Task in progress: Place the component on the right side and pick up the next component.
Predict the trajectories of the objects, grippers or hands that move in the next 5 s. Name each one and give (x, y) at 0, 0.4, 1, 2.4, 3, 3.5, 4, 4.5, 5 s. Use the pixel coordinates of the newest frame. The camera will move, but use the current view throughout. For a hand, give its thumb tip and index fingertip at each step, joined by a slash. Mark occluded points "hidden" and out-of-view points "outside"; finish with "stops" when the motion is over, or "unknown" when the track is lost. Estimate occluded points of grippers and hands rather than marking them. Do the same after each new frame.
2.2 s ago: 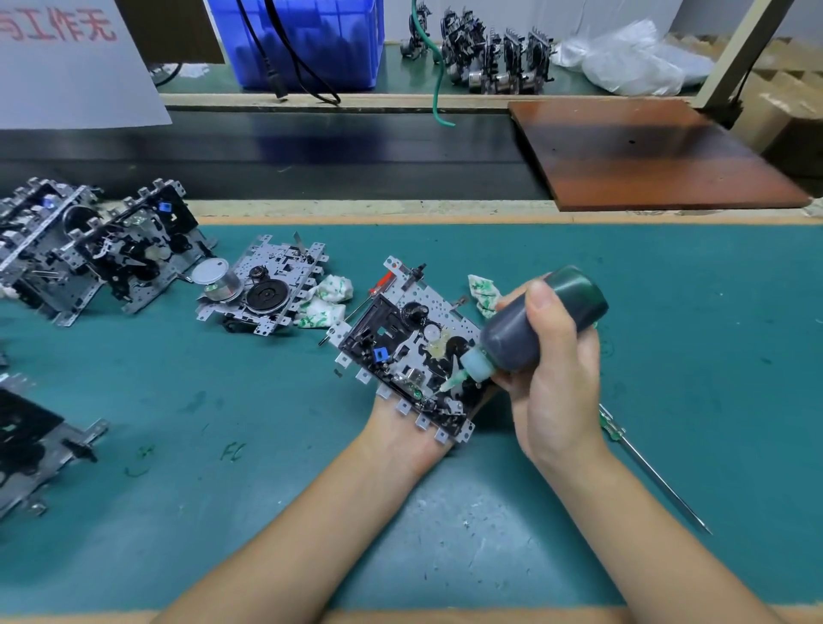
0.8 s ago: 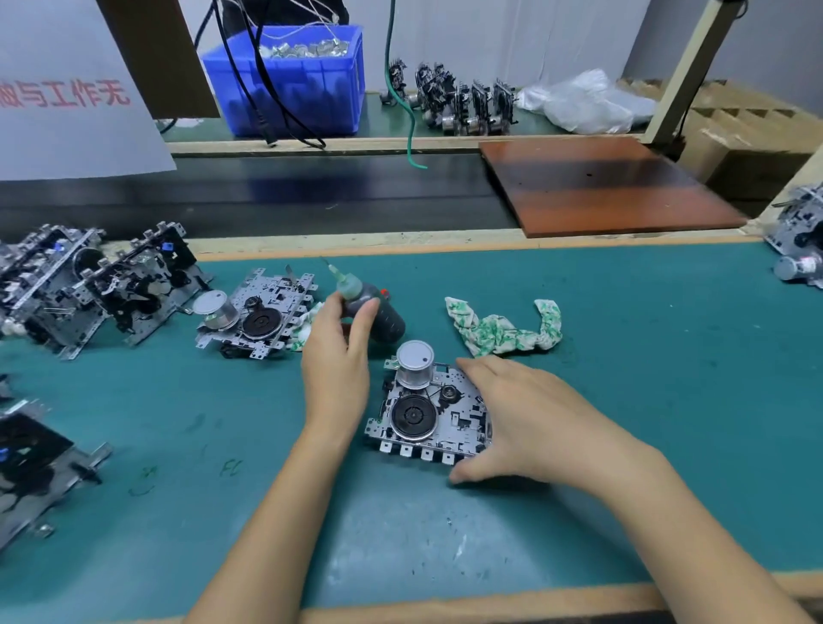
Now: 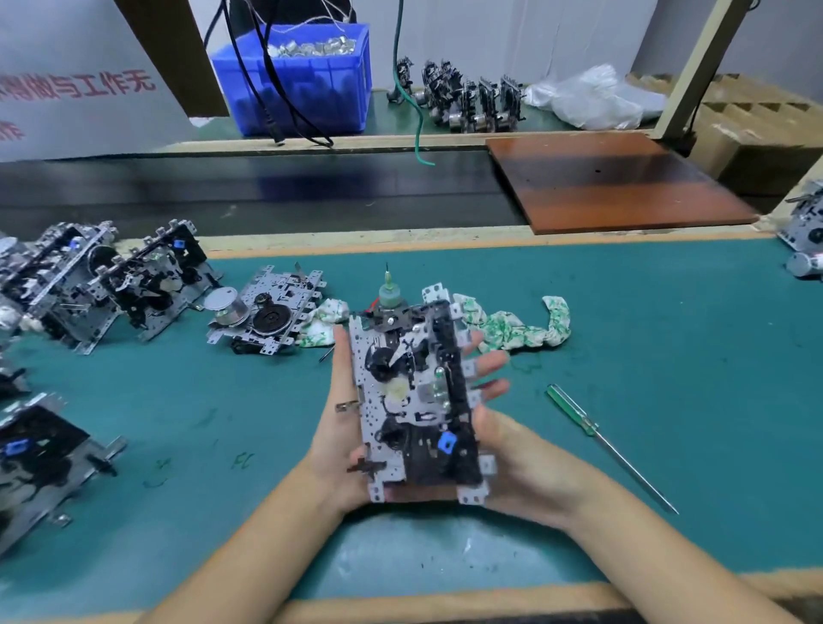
metal cassette mechanism: (414, 396) (421, 438) (415, 441) (416, 447) (418, 449) (422, 447) (425, 449) (425, 448) (419, 431)
green-handled screwdriver: (602, 439) (569, 403) (534, 369) (550, 526) (574, 536) (576, 534) (579, 532) (569, 511) (560, 491)
left hand: (359, 320)/(473, 365) (378, 371)/(470, 403) (372, 372)/(458, 401) (375, 377)/(458, 412) (379, 377)/(464, 416) (382, 376)/(466, 415) (385, 375)/(463, 411) (389, 374)/(462, 410) (354, 374)/(459, 407)
right hand: (456, 427)/(368, 434) (559, 406)/(582, 394) (562, 328)/(533, 346) (473, 448)/(492, 511) (457, 459)/(487, 528) (455, 452)/(489, 525) (458, 452)/(529, 517) (460, 444)/(529, 514) (510, 419)/(520, 472)

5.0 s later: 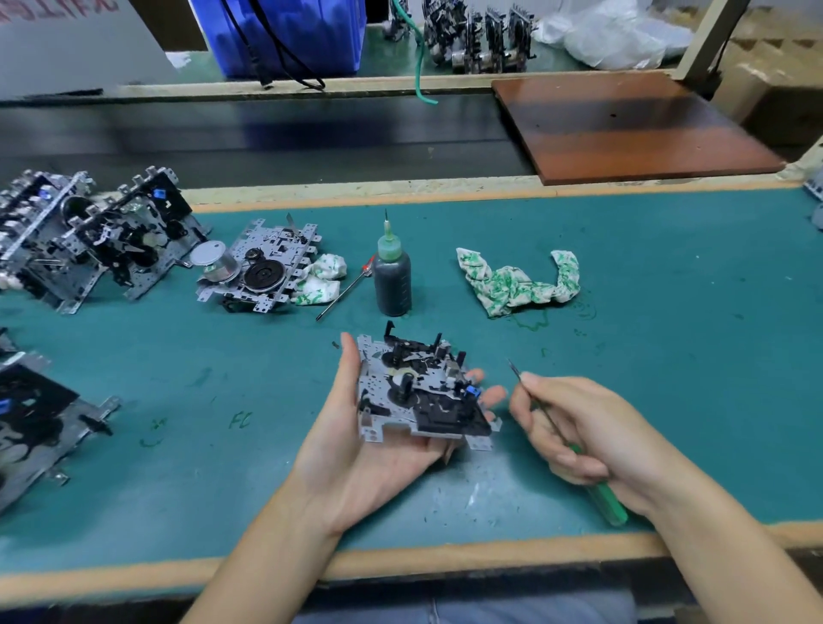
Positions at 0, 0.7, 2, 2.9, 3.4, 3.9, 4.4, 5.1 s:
metal cassette mechanism: (422, 389) (433, 424) (449, 407) (447, 404) (449, 406) (451, 403) (449, 403) (452, 411)
green-handled screwdriver: (572, 448) hidden (616, 400) stops
left hand: (352, 330)/(462, 365) (464, 340)/(494, 385) (452, 486)/(365, 476) (452, 459)/(357, 472) (455, 492)/(368, 473) (439, 465)/(351, 469) (446, 473)/(359, 473) (456, 487)/(359, 477)
right hand: (516, 376)/(527, 429) (484, 459)/(506, 393) (477, 449)/(533, 435) (480, 450)/(535, 441) (482, 444)/(534, 434) (485, 441)/(535, 437) (478, 452)/(536, 444) (481, 459)/(535, 451)

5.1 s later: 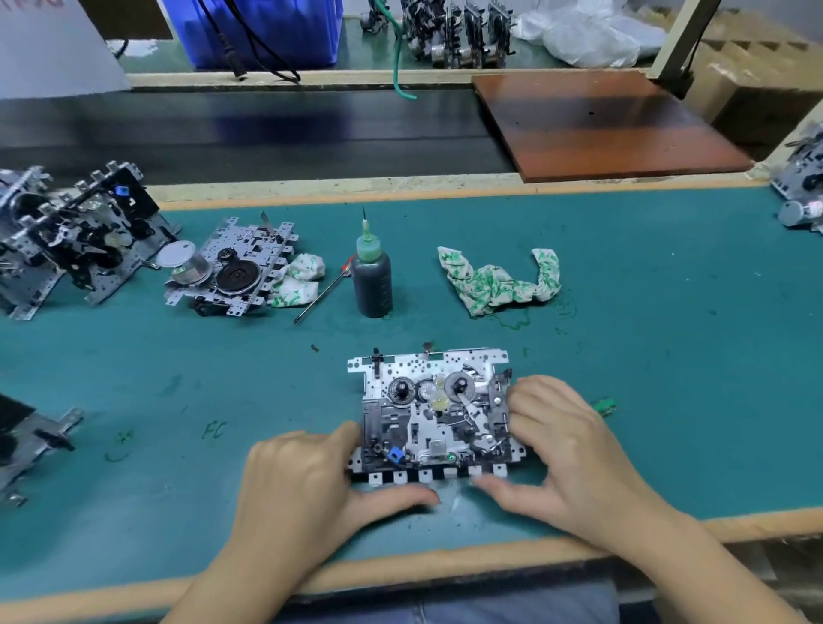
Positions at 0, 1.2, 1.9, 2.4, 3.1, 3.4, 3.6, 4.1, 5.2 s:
metal cassette mechanism: (435, 414) (442, 402) (449, 407) (450, 409) (452, 406) (453, 408) (455, 409) (456, 406) (423, 406)
left hand: (439, 493)/(340, 485) (448, 378)/(437, 362) (439, 378)/(471, 370) (439, 374)/(468, 370) (440, 374)/(472, 363) (441, 376)/(474, 363) (440, 379)/(474, 364) (447, 378)/(476, 363) (403, 387)/(400, 371)
right hand: (464, 463)/(519, 453) (436, 431)/(438, 373) (436, 433)/(447, 391) (438, 432)/(446, 394) (440, 434)/(441, 387) (480, 434)/(469, 398) (478, 433)/(477, 409) (501, 408)/(475, 384) (436, 373)/(472, 372)

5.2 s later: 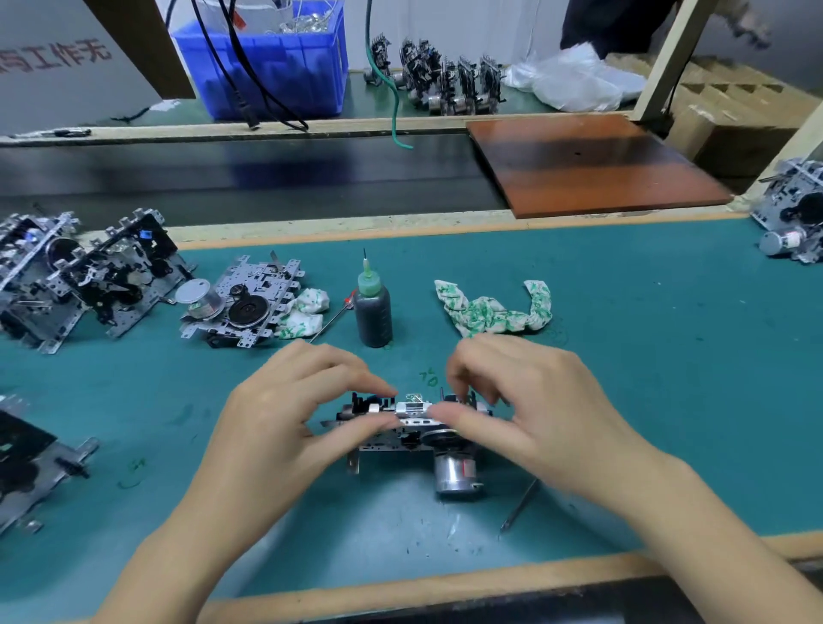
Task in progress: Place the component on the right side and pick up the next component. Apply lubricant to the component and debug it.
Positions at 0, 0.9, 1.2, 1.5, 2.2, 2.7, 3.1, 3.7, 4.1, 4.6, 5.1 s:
metal cassette mechanism: (418, 431) (465, 355) (644, 290) (746, 266) (762, 217) hidden hidden hidden hidden (741, 222) (741, 222)
metal cassette mechanism: (28, 466) (28, 466) (28, 466) (28, 466) (28, 466) (28, 466) (28, 466) outside (215, 412) (416, 407) (414, 410)
left hand: (398, 413)/(396, 398) (442, 308)/(447, 304) (649, 240)/(644, 211) (739, 255)/(736, 184) (721, 251)/(731, 235) (731, 235)/(715, 235) (323, 326)/(353, 315) outside (243, 456)/(243, 398) (412, 473)/(391, 359) (396, 470)/(375, 353)
right hand: (429, 400)/(463, 399) (459, 321)/(518, 328) (647, 240)/(694, 270) (752, 203)/(773, 230) (794, 166)/(811, 174) (732, 154)/(750, 168) (269, 263)/(303, 272) outside (267, 397)/(252, 364) (470, 436)/(471, 432) (491, 402)/(492, 408)

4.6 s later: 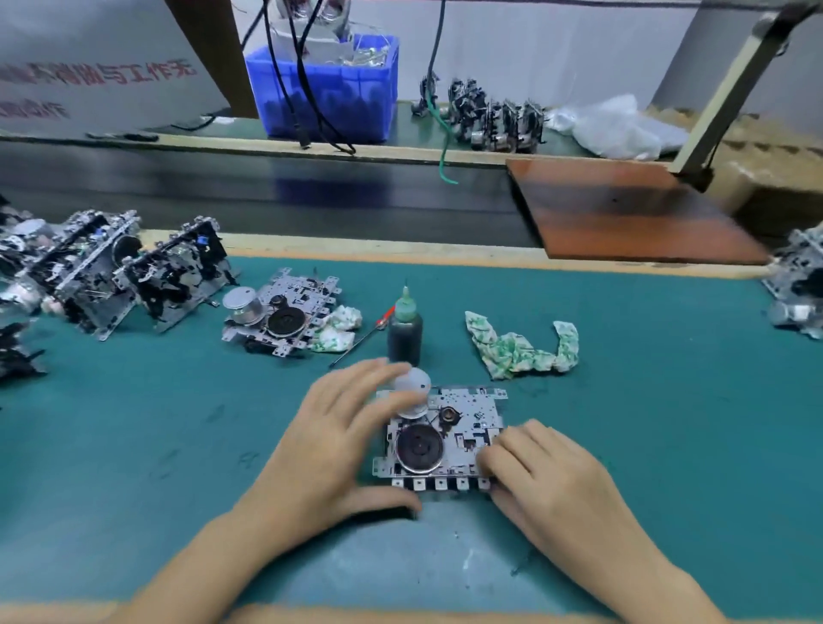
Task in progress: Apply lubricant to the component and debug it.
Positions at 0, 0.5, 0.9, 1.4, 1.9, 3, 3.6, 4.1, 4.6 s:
metal cassette mechanism: (444, 437) (444, 441) (449, 441) (453, 438) (453, 439) (459, 426) stops
dark lubricant bottle with green nozzle: (405, 333) (405, 333) (405, 333) (405, 333) (405, 333) (572, 312) (515, 334) (516, 336) (547, 322)
left hand: (431, 502)/(422, 386) (415, 497)/(405, 378) (420, 514)/(413, 388) (447, 511)/(421, 379) (447, 521)/(426, 382) (460, 379)/(463, 377) (456, 373)/(466, 368) (458, 376)/(466, 370) (469, 379)/(459, 361)
right hand: (489, 471)/(491, 468) (516, 441)/(515, 446) (511, 436)/(515, 450) (515, 429)/(519, 454) (492, 363)/(496, 355) (591, 274)/(561, 294) (501, 307)/(491, 323) (500, 307)/(504, 337) (530, 286)/(530, 314)

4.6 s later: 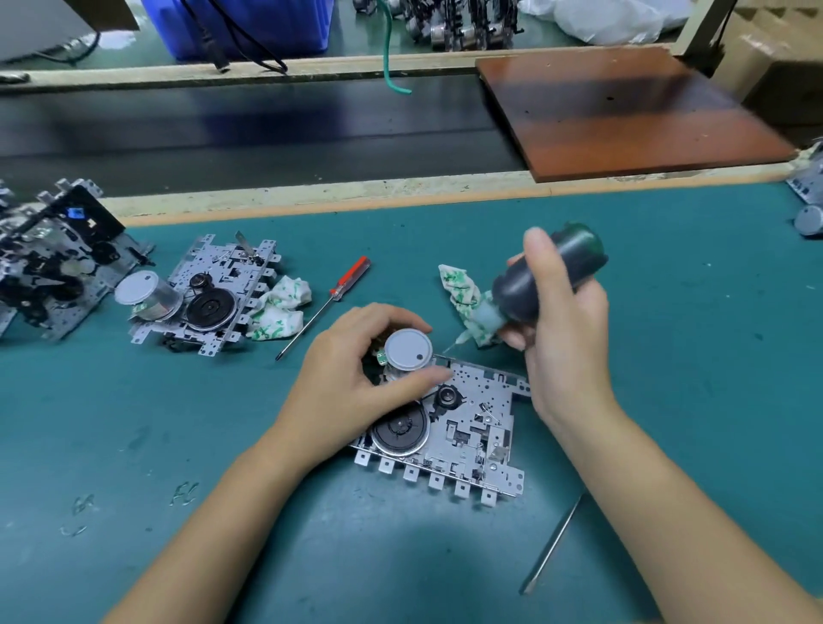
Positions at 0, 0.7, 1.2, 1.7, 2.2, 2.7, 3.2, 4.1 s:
metal cassette mechanism: (440, 425) (381, 344) (382, 345) (382, 346) (410, 358) (432, 400) (416, 412) (418, 415)
dark lubricant bottle with green nozzle: (543, 277) (525, 291) (500, 305) (501, 306) (594, 239) (447, 297) (433, 259) (419, 277)
left hand: (446, 364)/(433, 336) (394, 339)/(334, 342) (413, 376)/(418, 376) (437, 404)/(408, 398) (385, 298)/(384, 288) (404, 312)/(419, 312) (395, 500)/(379, 316) (398, 495)/(385, 322)
right hand: (517, 230)/(519, 267) (538, 229)/(495, 269) (487, 262)/(476, 297) (485, 262)/(480, 301) (635, 204)/(588, 223) (406, 316)/(419, 247) (428, 291)/(416, 298) (403, 329)/(379, 288)

